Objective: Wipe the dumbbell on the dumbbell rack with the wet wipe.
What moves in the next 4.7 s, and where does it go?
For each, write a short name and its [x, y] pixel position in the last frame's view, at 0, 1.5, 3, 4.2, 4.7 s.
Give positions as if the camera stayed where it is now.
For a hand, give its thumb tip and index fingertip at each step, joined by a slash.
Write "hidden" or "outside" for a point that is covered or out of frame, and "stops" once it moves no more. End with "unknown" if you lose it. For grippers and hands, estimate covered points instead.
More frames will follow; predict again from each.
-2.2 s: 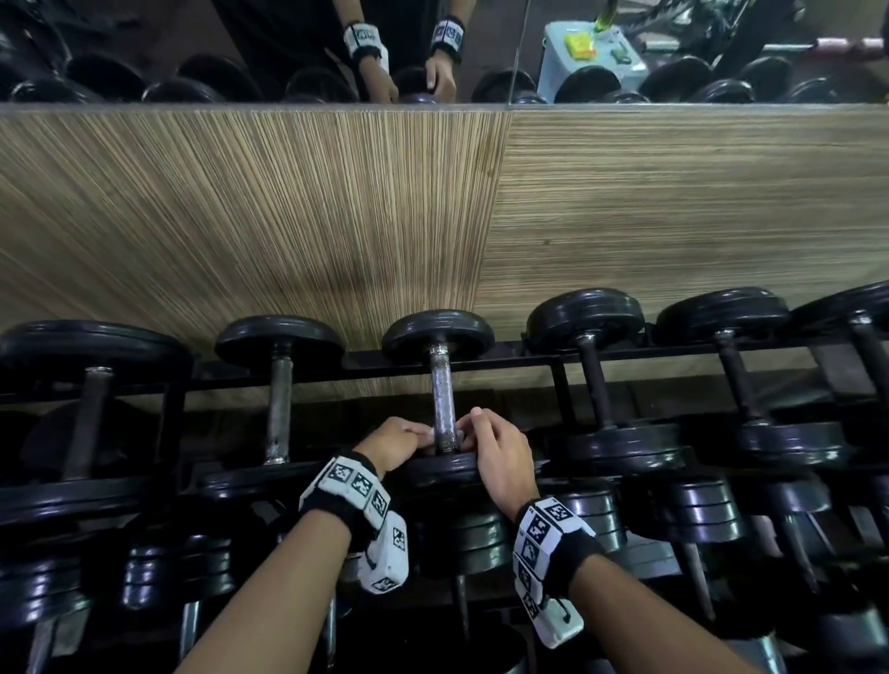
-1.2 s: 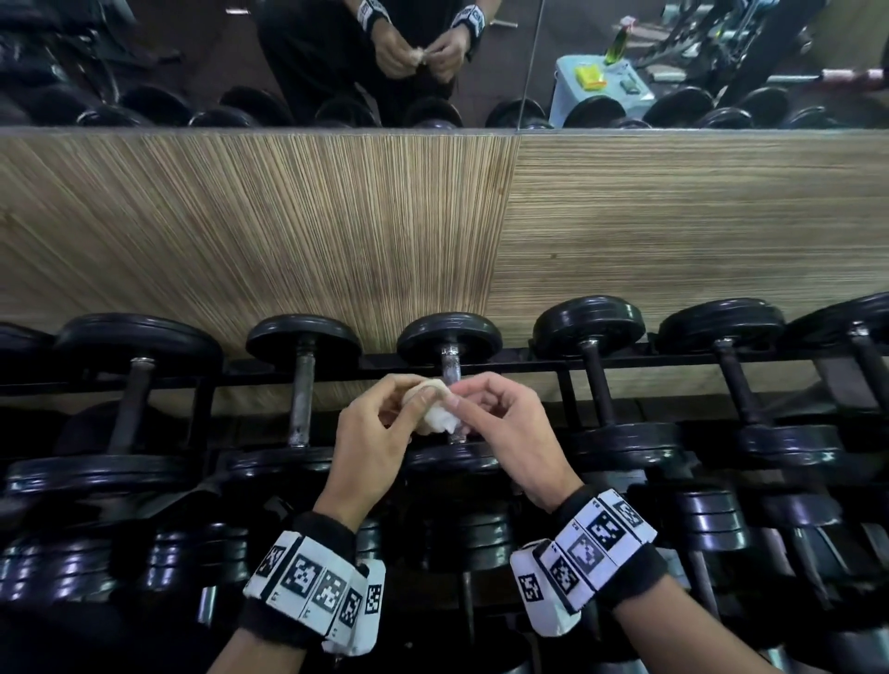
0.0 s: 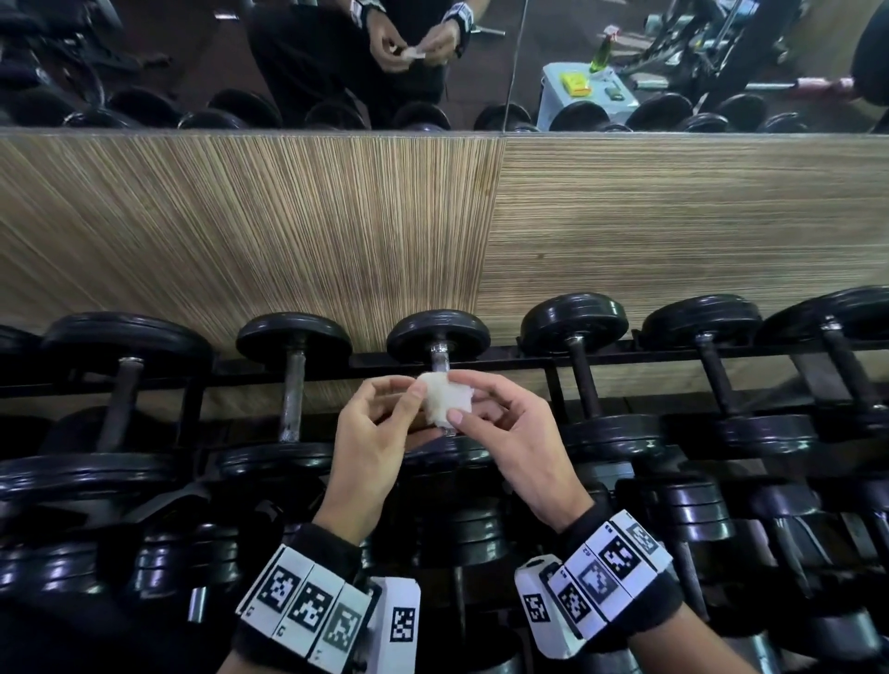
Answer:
white wet wipe: [443, 399] [451, 414] [459, 366] [465, 352] [455, 361]
left hand: [420, 386]/[416, 384] [450, 415]/[443, 398] [338, 408]/[323, 408] [334, 410]/[327, 420] [337, 411]/[329, 420]
right hand: [452, 414]/[451, 377] [461, 411]/[448, 394] [454, 366]/[453, 375] [470, 351]/[461, 353] [452, 359]/[440, 368]

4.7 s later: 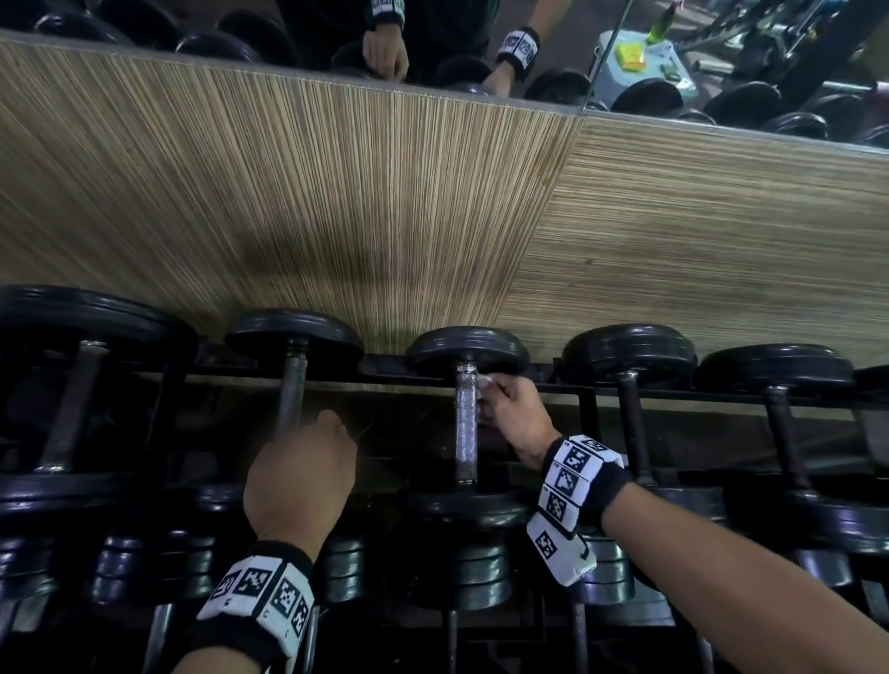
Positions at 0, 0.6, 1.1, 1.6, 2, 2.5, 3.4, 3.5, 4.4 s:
white wet wipe: [483, 384] [434, 407] [427, 395] [446, 390] [452, 382] [443, 400] [472, 413] [464, 426] [486, 394]
left hand: [341, 440]/[331, 451] [375, 444]/[367, 428] [429, 389]/[422, 393] [452, 386]/[466, 385] [455, 379]/[464, 368] [442, 393]/[451, 394] [470, 409]/[468, 409] [449, 415]/[446, 411] [261, 420]/[272, 419]
right hand: [480, 381]/[464, 389] [447, 405]/[432, 391] [504, 415]/[492, 411] [505, 419]/[489, 423] [501, 421]/[487, 428] [501, 422]/[487, 427] [479, 416]/[471, 403] [476, 421]/[472, 421] [484, 393]/[471, 389]

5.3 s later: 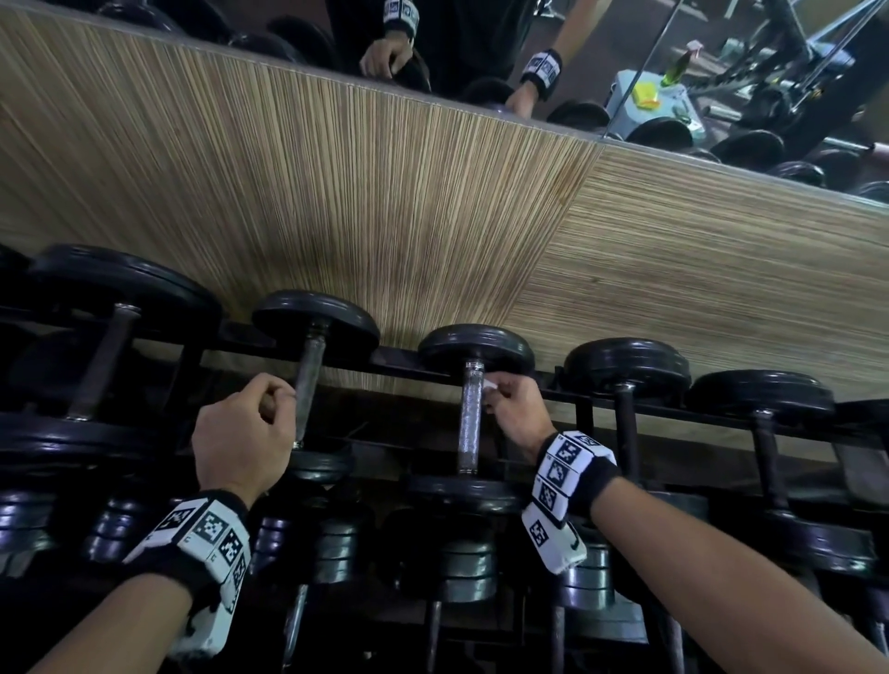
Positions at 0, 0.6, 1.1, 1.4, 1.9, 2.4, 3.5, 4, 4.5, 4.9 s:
white wet wipe: [489, 388] [489, 422] [485, 414] [487, 438] [484, 450] [486, 459] [488, 409] [492, 391] [485, 452] [488, 413]
right hand: [487, 391]/[474, 387] [491, 422]/[478, 416] [481, 422]/[464, 418] [489, 441]/[472, 439] [482, 453]/[469, 455] [484, 468]/[471, 460] [488, 415]/[475, 406] [492, 396]/[479, 385] [485, 459]/[473, 456] [484, 420]/[471, 416]

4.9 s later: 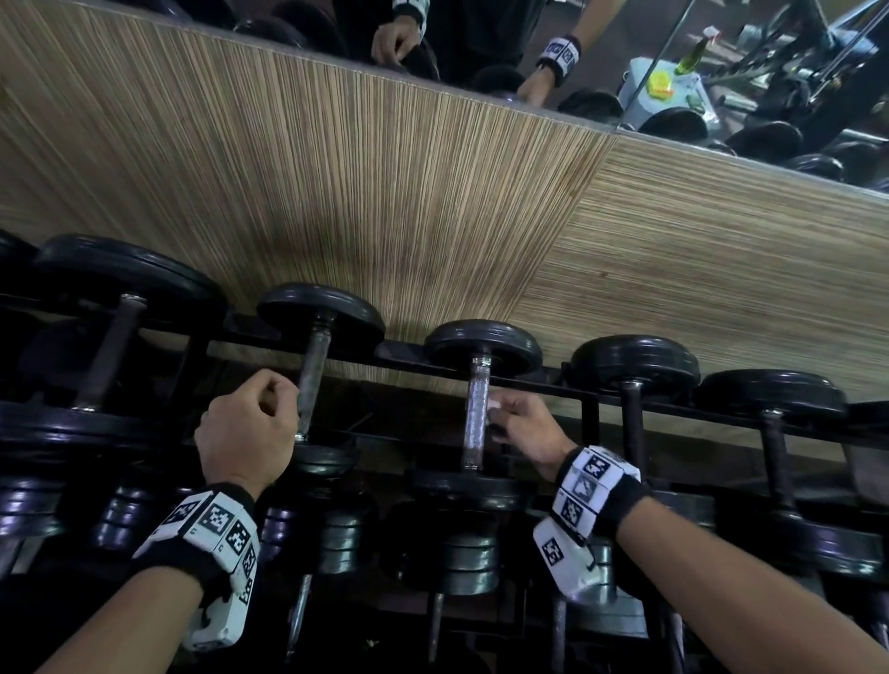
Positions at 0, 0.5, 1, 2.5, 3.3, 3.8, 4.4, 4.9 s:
white wet wipe: [493, 409] [494, 380] [496, 395] [505, 447] [458, 443] [458, 443] [456, 449] [456, 436]
left hand: [282, 383]/[294, 396] [282, 382]/[293, 398] [282, 384]/[293, 398] [505, 461]/[507, 427] [458, 448]/[452, 461] [458, 440]/[457, 458] [456, 454]/[458, 469] [457, 439]/[464, 449]
right hand: [489, 416]/[476, 411] [496, 392]/[491, 373] [506, 393]/[491, 382] [513, 450]/[509, 431] [672, 452]/[656, 462] [679, 460]/[659, 466] stops

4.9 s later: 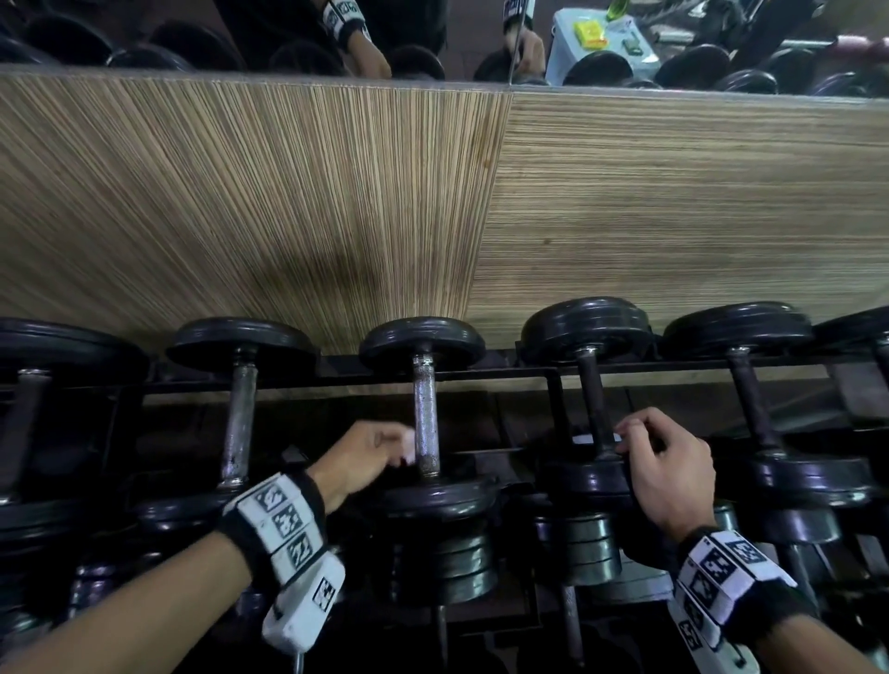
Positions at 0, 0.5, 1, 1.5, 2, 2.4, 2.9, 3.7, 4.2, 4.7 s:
white wet wipe: [407, 445] [406, 384] [405, 412] [409, 437] [407, 457] [406, 384] [407, 419] [407, 460] [361, 471] [228, 491]
left hand: [409, 447]/[415, 457] [411, 382]/[422, 373] [402, 413]/[418, 410] [410, 433]/[425, 440] [408, 462]/[419, 470] [414, 375]/[420, 370] [407, 424]/[419, 428] [411, 459]/[420, 470] [351, 464]/[353, 461] [212, 483]/[220, 480]
right hand: [636, 424]/[620, 436] [636, 423]/[619, 437] [636, 428]/[622, 438] [638, 426]/[621, 438] [638, 425]/[622, 439] [642, 425]/[621, 438] [640, 425]/[622, 439] [640, 428]/[621, 443] [574, 429]/[572, 428] [221, 482]/[216, 475]

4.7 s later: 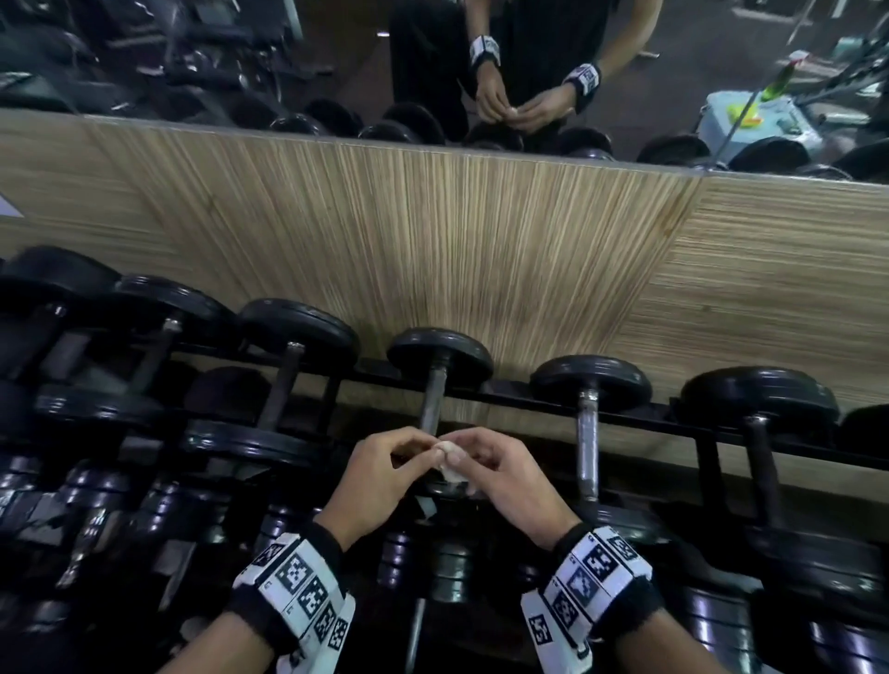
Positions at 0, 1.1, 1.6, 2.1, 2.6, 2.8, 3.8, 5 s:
white wet wipe: [451, 461] [434, 462] [409, 455] [434, 457] [407, 444] [409, 443] [400, 455] [450, 387]
left hand: [444, 452]/[447, 451] [312, 382]/[303, 386] [309, 384]/[299, 388] [308, 386]/[298, 392] [422, 445]/[428, 448] [403, 440]/[399, 447] [398, 450]/[406, 456] [388, 423]/[404, 430]
right hand: [448, 453]/[440, 447] [430, 463]/[432, 469] [407, 461]/[406, 466] [424, 459]/[426, 472] [412, 448]/[412, 438] [426, 444]/[427, 436] [446, 441]/[426, 451] [455, 383]/[443, 386]

